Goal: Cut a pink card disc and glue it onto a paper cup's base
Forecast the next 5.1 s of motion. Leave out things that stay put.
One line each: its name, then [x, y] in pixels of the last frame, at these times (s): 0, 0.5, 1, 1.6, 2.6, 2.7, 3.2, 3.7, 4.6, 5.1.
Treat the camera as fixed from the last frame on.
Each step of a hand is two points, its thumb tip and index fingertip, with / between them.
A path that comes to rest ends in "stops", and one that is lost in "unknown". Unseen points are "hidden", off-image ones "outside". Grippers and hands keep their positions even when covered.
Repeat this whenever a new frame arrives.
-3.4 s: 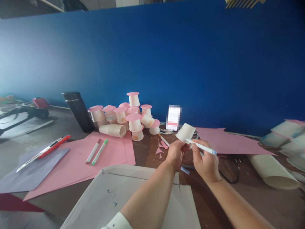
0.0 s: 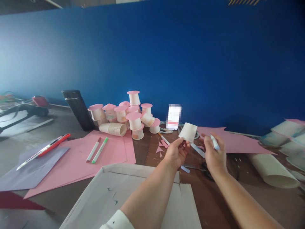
white marker with light blue end: [214, 142] [202, 145] [201, 145] [200, 145] [198, 146] [198, 145] [198, 145] [199, 145] stops
left hand: [183, 138]/[184, 139] [180, 138]/[180, 138] [180, 138]/[181, 139] [180, 138]/[181, 138] [182, 139]/[184, 139] [182, 139]/[184, 139] [185, 139]/[185, 140] [188, 139]/[187, 143] [188, 140]/[189, 144] [190, 139]/[190, 144]
right hand: [206, 137]/[209, 133] [195, 143]/[193, 137] [194, 143]/[192, 138] [193, 143]/[191, 139] [192, 144]/[190, 139] [191, 144]/[190, 139] [192, 143]/[190, 139] stops

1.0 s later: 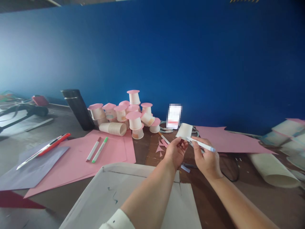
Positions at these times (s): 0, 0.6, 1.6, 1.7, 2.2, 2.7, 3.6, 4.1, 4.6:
left hand: [180, 137]/[181, 138] [180, 138]/[181, 138] [182, 139]/[184, 139] [183, 139]/[184, 139] [185, 138]/[185, 140] [188, 138]/[188, 142] [189, 139]/[189, 143] [190, 138]/[191, 143] [191, 140]/[191, 145]

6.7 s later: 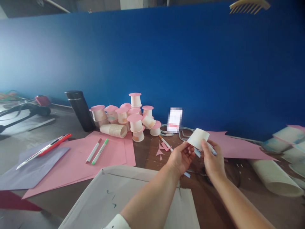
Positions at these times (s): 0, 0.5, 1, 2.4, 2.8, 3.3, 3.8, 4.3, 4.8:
white paper cup: [198, 139] [194, 138] [185, 135] [185, 135] stops
white marker with light blue end: [211, 149] [208, 148] [204, 150] [201, 149] [200, 149] [205, 149] [202, 149] [201, 148] [206, 149]
left hand: [186, 142]/[189, 143] [185, 141]/[186, 143] [180, 141]/[181, 140] [186, 141]/[185, 143] [185, 141]/[185, 142] [181, 142]/[183, 142] stops
right hand: [202, 140]/[204, 140] [199, 142]/[203, 139] [195, 148]/[193, 141] [193, 147]/[191, 142] [193, 147]/[191, 142] [196, 147]/[194, 141] [194, 147]/[192, 142] [195, 147]/[193, 143] [197, 146]/[195, 142]

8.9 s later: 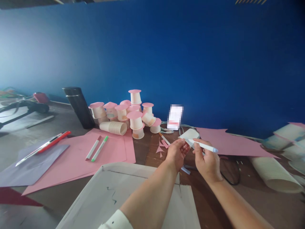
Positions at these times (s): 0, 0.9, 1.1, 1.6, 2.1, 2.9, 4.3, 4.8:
white paper cup: [190, 136] [189, 135] [189, 135] [188, 135] [188, 135] [197, 137] [188, 134] [188, 134]
white marker with light blue end: [204, 146] [207, 146] [207, 146] [205, 146] [205, 146] [213, 146] [205, 145] [205, 145]
left hand: [184, 139]/[184, 140] [182, 139]/[183, 139] [182, 139]/[184, 139] [182, 140]/[184, 140] [182, 140]/[183, 139] [188, 140]/[191, 142] [185, 139]/[186, 139] [184, 139]/[186, 139]
right hand: [196, 144]/[194, 140] [199, 143]/[197, 139] [198, 143]/[196, 139] [196, 144]/[195, 139] [197, 144]/[196, 139] [202, 137]/[202, 137] [196, 143]/[194, 139] [196, 144]/[194, 140]

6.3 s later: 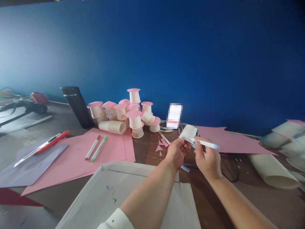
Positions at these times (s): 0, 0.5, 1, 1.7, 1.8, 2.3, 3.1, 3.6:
white paper cup: [188, 133] [188, 133] [188, 133] [189, 133] [189, 133] [188, 131] [195, 134] [196, 133]
white marker with light blue end: [205, 143] [208, 144] [209, 143] [204, 143] [204, 143] [213, 145] [207, 145] [207, 144]
left hand: [183, 138]/[185, 137] [182, 138]/[184, 137] [182, 137]/[185, 137] [183, 137]/[185, 138] [183, 137]/[185, 138] [180, 135]/[182, 136] [183, 136]/[187, 138] [192, 140]/[193, 140]
right hand: [196, 142]/[194, 138] [198, 141]/[196, 137] [198, 141]/[197, 137] [196, 142]/[194, 138] [195, 142]/[193, 138] [205, 136]/[205, 135] [197, 136]/[201, 137] [199, 136]/[202, 136]

